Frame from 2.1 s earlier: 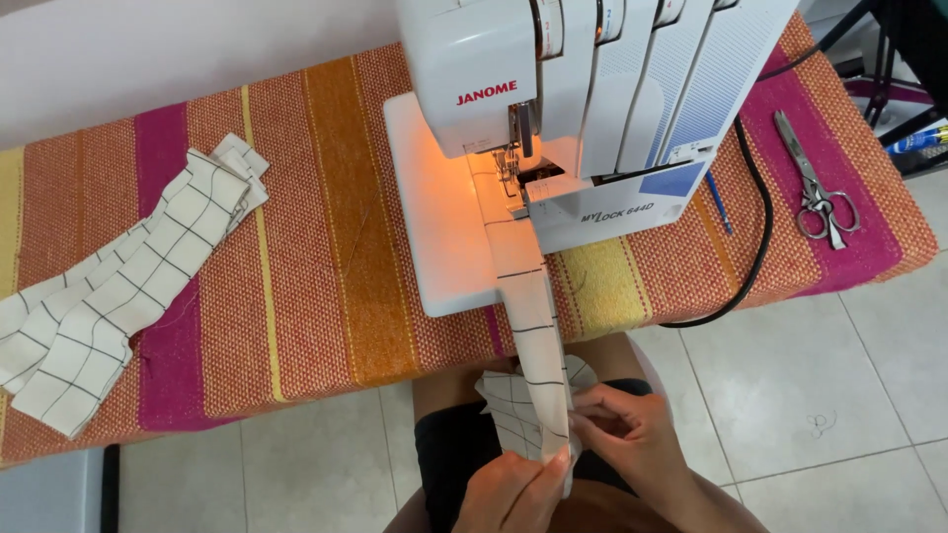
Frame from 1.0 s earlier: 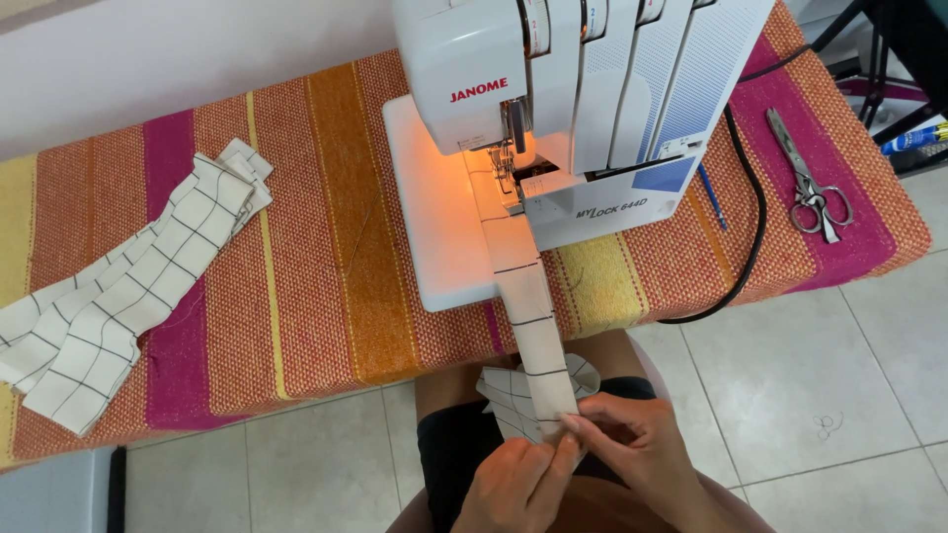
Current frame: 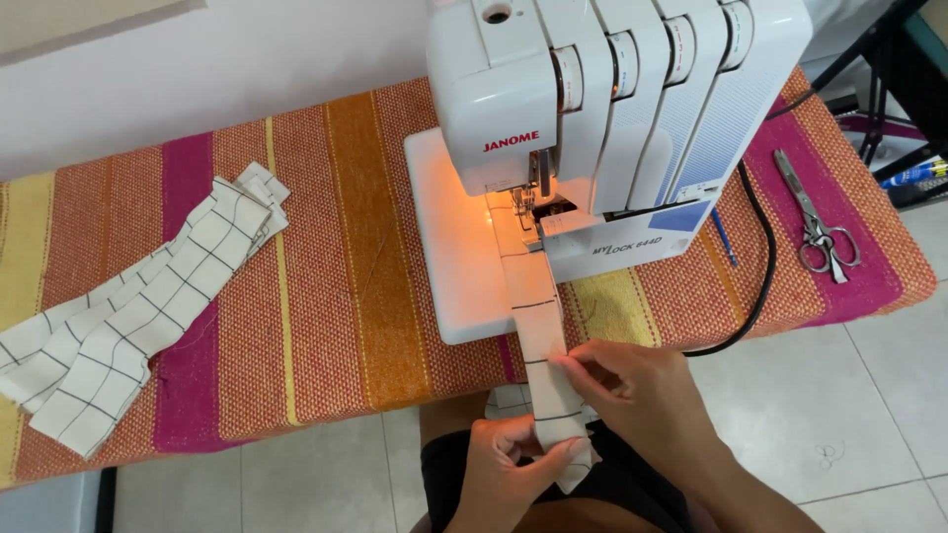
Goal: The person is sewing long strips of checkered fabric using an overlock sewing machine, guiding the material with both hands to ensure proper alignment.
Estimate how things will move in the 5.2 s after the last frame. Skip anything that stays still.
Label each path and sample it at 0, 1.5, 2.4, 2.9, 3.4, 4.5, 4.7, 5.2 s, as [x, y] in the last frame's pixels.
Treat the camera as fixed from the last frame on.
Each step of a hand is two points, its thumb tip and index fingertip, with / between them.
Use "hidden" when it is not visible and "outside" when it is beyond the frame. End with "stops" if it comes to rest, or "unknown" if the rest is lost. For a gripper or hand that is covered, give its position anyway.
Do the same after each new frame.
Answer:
long white checkered fabric strip: [542, 348] [536, 333] [536, 335] [538, 336] [538, 335] [532, 305] [531, 300] [532, 285]
left hand: [581, 440]/[573, 457] [580, 454]/[584, 456] [577, 454]/[576, 447] [581, 455]/[578, 459] [584, 454]/[575, 464] [457, 208]/[428, 219] [453, 209]/[444, 211] [464, 184]/[495, 153]
right hand: [564, 365]/[571, 372] [565, 299]/[545, 299] [555, 344]/[548, 320] [543, 348]/[537, 340] [563, 377]/[551, 371] [554, 354]/[549, 348] [555, 347]/[549, 341] [553, 333]/[545, 327]

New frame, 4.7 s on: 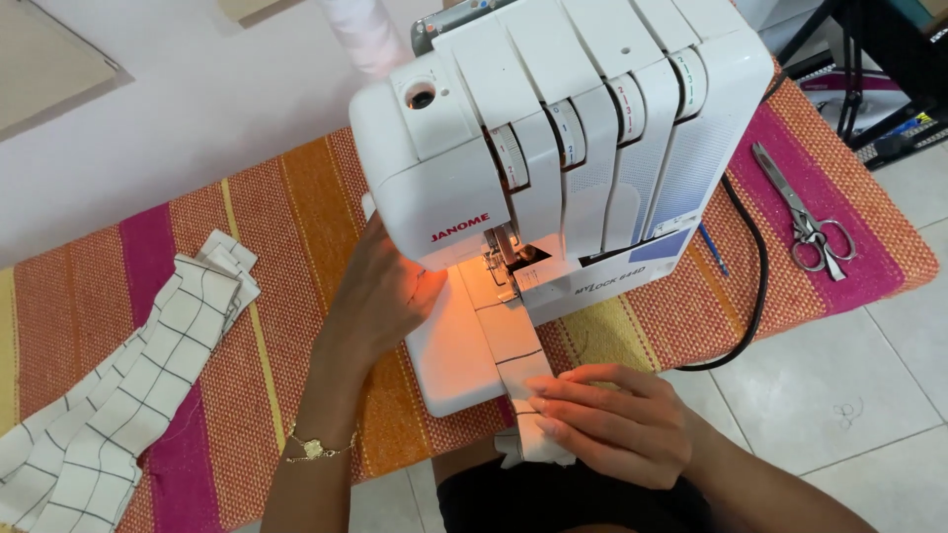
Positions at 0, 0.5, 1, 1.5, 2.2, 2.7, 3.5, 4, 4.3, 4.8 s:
long white checkered fabric strip: [520, 367] [518, 355] [512, 345] [509, 336] [504, 325] [502, 324] [514, 351] [515, 352] [516, 351] [513, 339]
left hand: [427, 269]/[417, 275] [433, 247]/[460, 209] [411, 252]/[450, 213] [417, 240]/[446, 211] [433, 234]/[438, 191] [433, 258]/[456, 224] [458, 263]/[423, 309] [470, 266]/[424, 319] [453, 270]/[418, 324] [446, 260]/[452, 247]
right hand: [550, 426]/[542, 421] [546, 412]/[537, 406] [537, 396]/[531, 392] [530, 378]/[523, 373] [537, 360]/[514, 354] [528, 352]/[516, 354] [545, 419]/[549, 431] [545, 426]/[550, 435] [548, 419]/[550, 427] [542, 399]/[546, 409]

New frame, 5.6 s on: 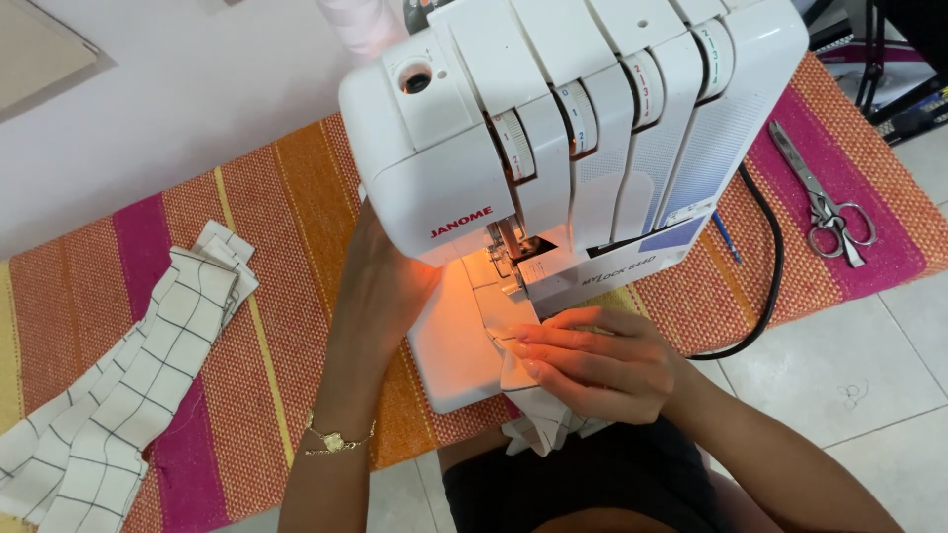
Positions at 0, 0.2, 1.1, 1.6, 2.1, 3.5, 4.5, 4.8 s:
long white checkered fabric strip: [505, 315] [502, 311] [501, 303] [510, 302] [502, 280] [437, 320] [454, 326] [444, 341]
left hand: [431, 230]/[446, 192] [433, 228]/[445, 186] [409, 211]/[412, 163] [459, 153]/[460, 127] [440, 202]/[436, 143] [437, 378]/[423, 398] [452, 399]/[436, 416] [452, 398]/[441, 412]
right hand: [536, 365]/[528, 373] [534, 357]/[525, 364] [527, 333]/[527, 339] [525, 330]/[520, 332] [536, 337]/[519, 318] [486, 349]/[472, 335] [492, 499]/[489, 484] [491, 327]/[450, 328]

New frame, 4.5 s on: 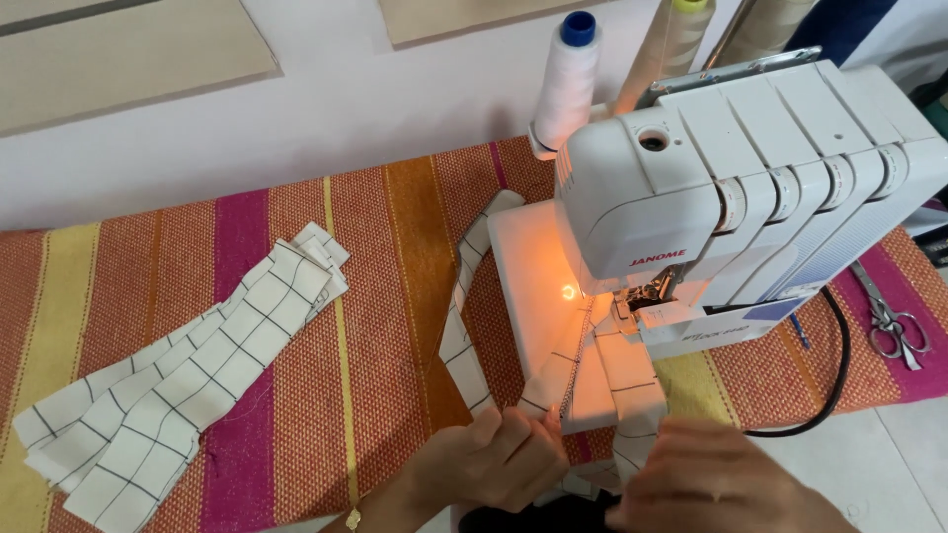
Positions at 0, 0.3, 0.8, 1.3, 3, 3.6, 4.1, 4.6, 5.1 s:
long white checkered fabric strip: [567, 348] [563, 359] [562, 365] [567, 360] [554, 360] [545, 369] [542, 384] [519, 397] [503, 405]
left hand: [558, 417]/[541, 431] [560, 416]/[548, 428] [561, 419]/[549, 428] [558, 418]/[542, 435] [525, 456]/[515, 480] [497, 507]/[498, 518] [491, 528]/[501, 532] outside outside
right hand: [632, 508]/[621, 495] [611, 353]/[578, 346] [596, 350]/[575, 357] [612, 370]/[616, 378] [812, 351]/[792, 331] [549, 423]/[540, 423] [553, 425]/[548, 428] [520, 450]/[509, 441] [495, 478]/[478, 447]

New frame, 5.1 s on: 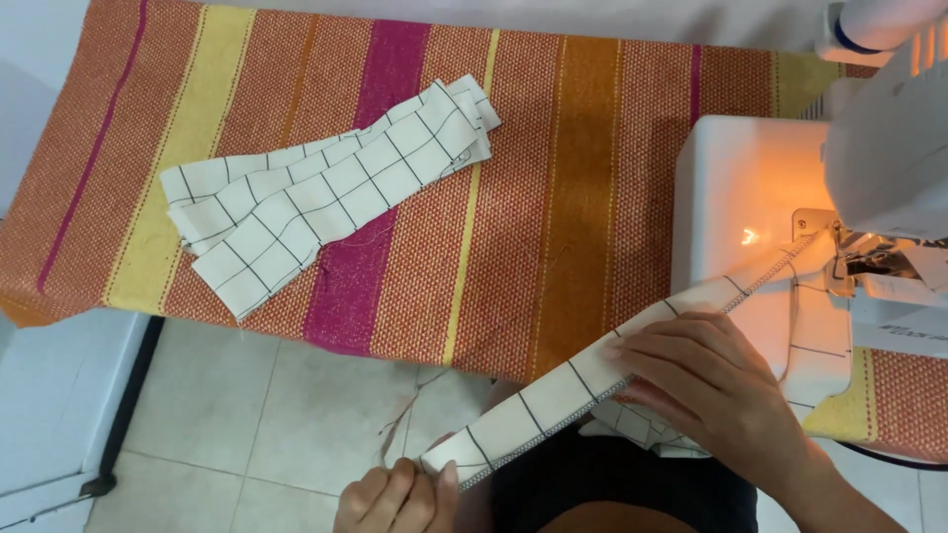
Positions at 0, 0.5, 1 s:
long white checkered fabric strip: [652, 323] [615, 340] [624, 330]
left hand: [447, 442]/[453, 468] [434, 434]/[427, 485] [432, 429]/[425, 478]
right hand: [620, 389]/[617, 352] [629, 397]/[617, 376] [537, 412]/[514, 418]

